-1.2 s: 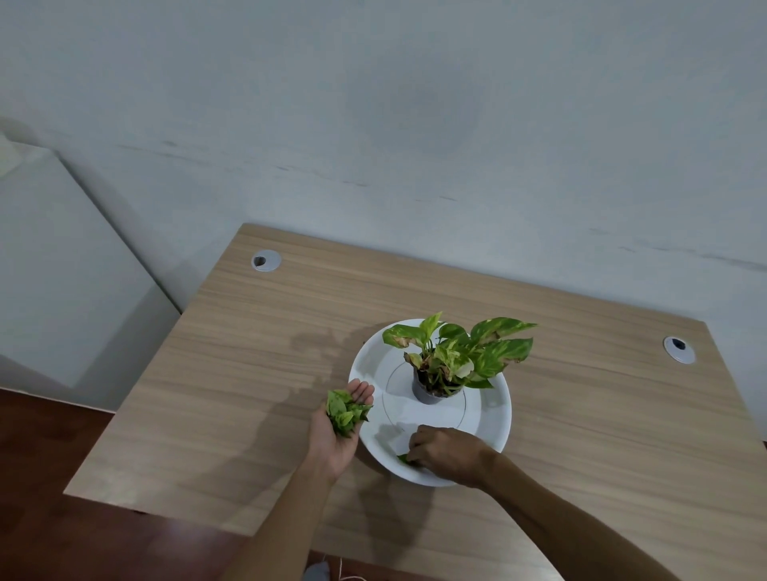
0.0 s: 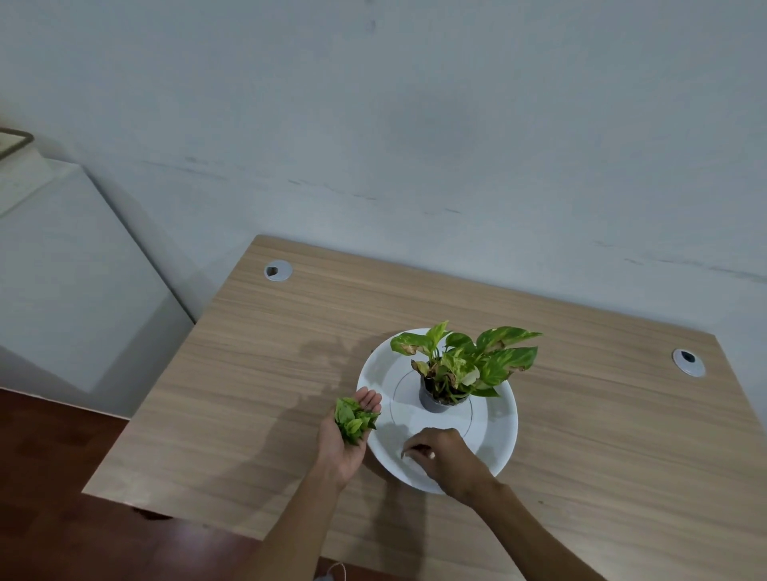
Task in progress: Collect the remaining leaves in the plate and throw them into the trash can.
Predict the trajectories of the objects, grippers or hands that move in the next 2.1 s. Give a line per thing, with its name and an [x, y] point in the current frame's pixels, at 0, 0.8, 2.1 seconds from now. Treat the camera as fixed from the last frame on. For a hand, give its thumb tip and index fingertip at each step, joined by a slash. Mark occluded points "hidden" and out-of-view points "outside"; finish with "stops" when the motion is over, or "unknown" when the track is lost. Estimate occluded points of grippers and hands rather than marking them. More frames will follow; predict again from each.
bunch of green leaves: [354, 419] [331, 442] [35, 521]
left hand: [352, 401]/[373, 393] [324, 424]/[343, 417] [20, 508]/[42, 477]
right hand: [413, 449]/[404, 453] [339, 418]/[335, 425] [117, 447]/[114, 419]

